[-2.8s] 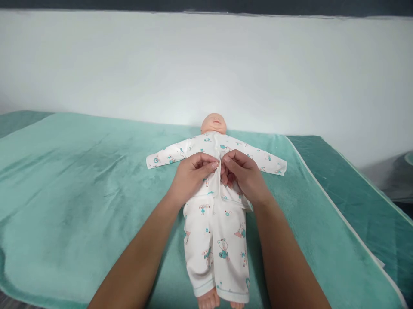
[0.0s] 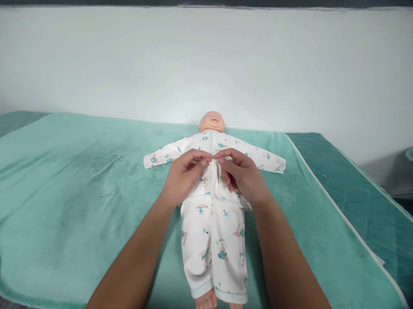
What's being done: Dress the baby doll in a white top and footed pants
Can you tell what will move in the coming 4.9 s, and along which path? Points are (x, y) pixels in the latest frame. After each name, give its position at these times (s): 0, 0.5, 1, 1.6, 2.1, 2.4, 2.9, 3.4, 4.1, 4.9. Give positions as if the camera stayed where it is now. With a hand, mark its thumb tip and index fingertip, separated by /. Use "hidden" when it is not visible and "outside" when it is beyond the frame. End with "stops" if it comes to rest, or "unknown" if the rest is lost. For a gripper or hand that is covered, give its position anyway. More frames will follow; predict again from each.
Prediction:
left hand: (207, 161)/(211, 157) (198, 161)/(205, 160) (188, 180)/(195, 183) (167, 177)/(167, 166) (150, 161)/(155, 149) (145, 157)/(151, 145) (144, 160)/(149, 145) (145, 161)/(146, 148) (152, 195)/(155, 183) (188, 297)/(190, 278)
right hand: (219, 157)/(214, 159) (221, 155)/(219, 157) (216, 163)/(211, 149) (234, 198)/(231, 174) (280, 162)/(285, 157) (286, 161)/(284, 155) (288, 162)/(283, 158) (269, 164)/(268, 154) (261, 207)/(262, 187) (206, 286)/(201, 283)

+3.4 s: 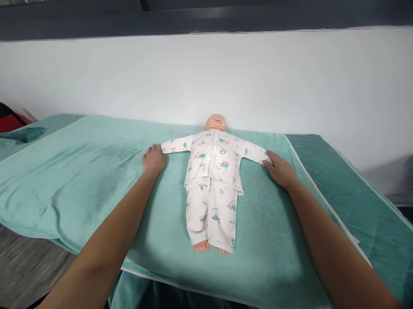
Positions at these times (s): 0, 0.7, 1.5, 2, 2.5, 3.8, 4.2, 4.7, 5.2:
left hand: (160, 154)/(160, 144) (165, 178)/(168, 169) (190, 246)/(191, 231) (192, 242)/(191, 229) (187, 243)/(193, 233) (190, 160)/(190, 155) (198, 158)/(196, 150) (208, 178)/(214, 178) (205, 175)/(212, 169)
right hand: (265, 160)/(265, 151) (253, 192)/(256, 176) (203, 240)/(199, 237) (203, 251)/(196, 250) (221, 246)/(219, 234) (238, 161)/(240, 160) (237, 162)/(234, 159) (219, 179)/(219, 173) (219, 178)/(216, 180)

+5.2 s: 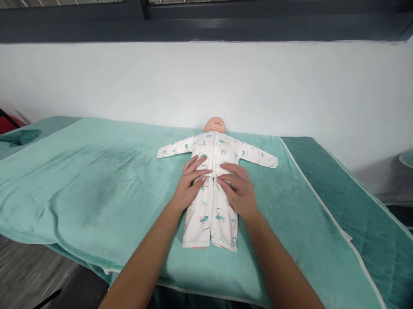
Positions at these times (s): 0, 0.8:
left hand: (206, 175)/(212, 170) (198, 161)/(197, 152)
right hand: (220, 179)/(216, 180) (234, 165)/(234, 163)

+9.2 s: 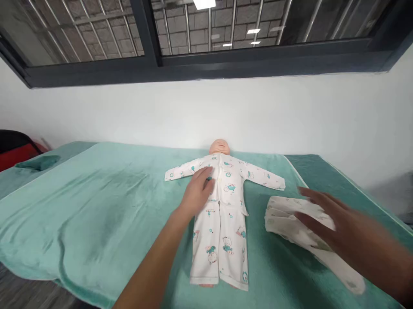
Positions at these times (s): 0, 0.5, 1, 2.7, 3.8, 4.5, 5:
left hand: (213, 178)/(214, 168) (218, 158)/(223, 156) (214, 162)/(221, 155) (221, 173)/(224, 173) (220, 178)/(216, 182) (214, 171)/(212, 171) (214, 170)/(215, 172)
right hand: (297, 212)/(297, 196) (223, 155)/(225, 159) (220, 160)/(223, 161) unknown

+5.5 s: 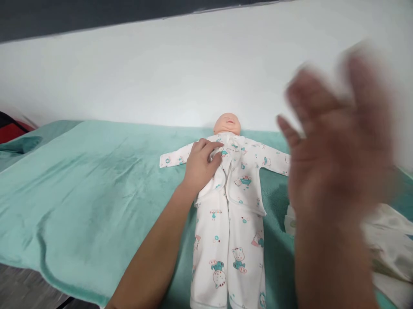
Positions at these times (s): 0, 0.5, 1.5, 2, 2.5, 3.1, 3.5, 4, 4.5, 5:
baby doll: (228, 194) (228, 194) (228, 194) (228, 195) (234, 194) (242, 195) (243, 198) (232, 195) stops
white printed baby top: (231, 167) (241, 172) (259, 174) (265, 161) (200, 175) (202, 175) (202, 176) (194, 177) (266, 179) (269, 181)
white printed baby romper: (228, 245) (228, 245) (228, 245) (228, 245) (232, 217) (238, 219) (242, 221) (232, 218) stops
left hand: (217, 153)/(224, 146) (182, 146)/(177, 142) (194, 150)/(202, 140) (190, 149)/(197, 141) (186, 150)/(194, 144) (184, 151)/(191, 144) (181, 154)/(186, 139) (183, 151)/(184, 142) (183, 155)/(184, 140) (261, 158)/(261, 158)
right hand: (273, 124)/(279, 89) (241, 149)/(239, 143) (263, 148)/(253, 142) (214, 140)/(208, 137) (211, 152)/(208, 145) (210, 143)/(210, 141) (206, 141)/(207, 138) (208, 137)/(204, 133) (274, 159)/(265, 147) (273, 155)/(270, 147)

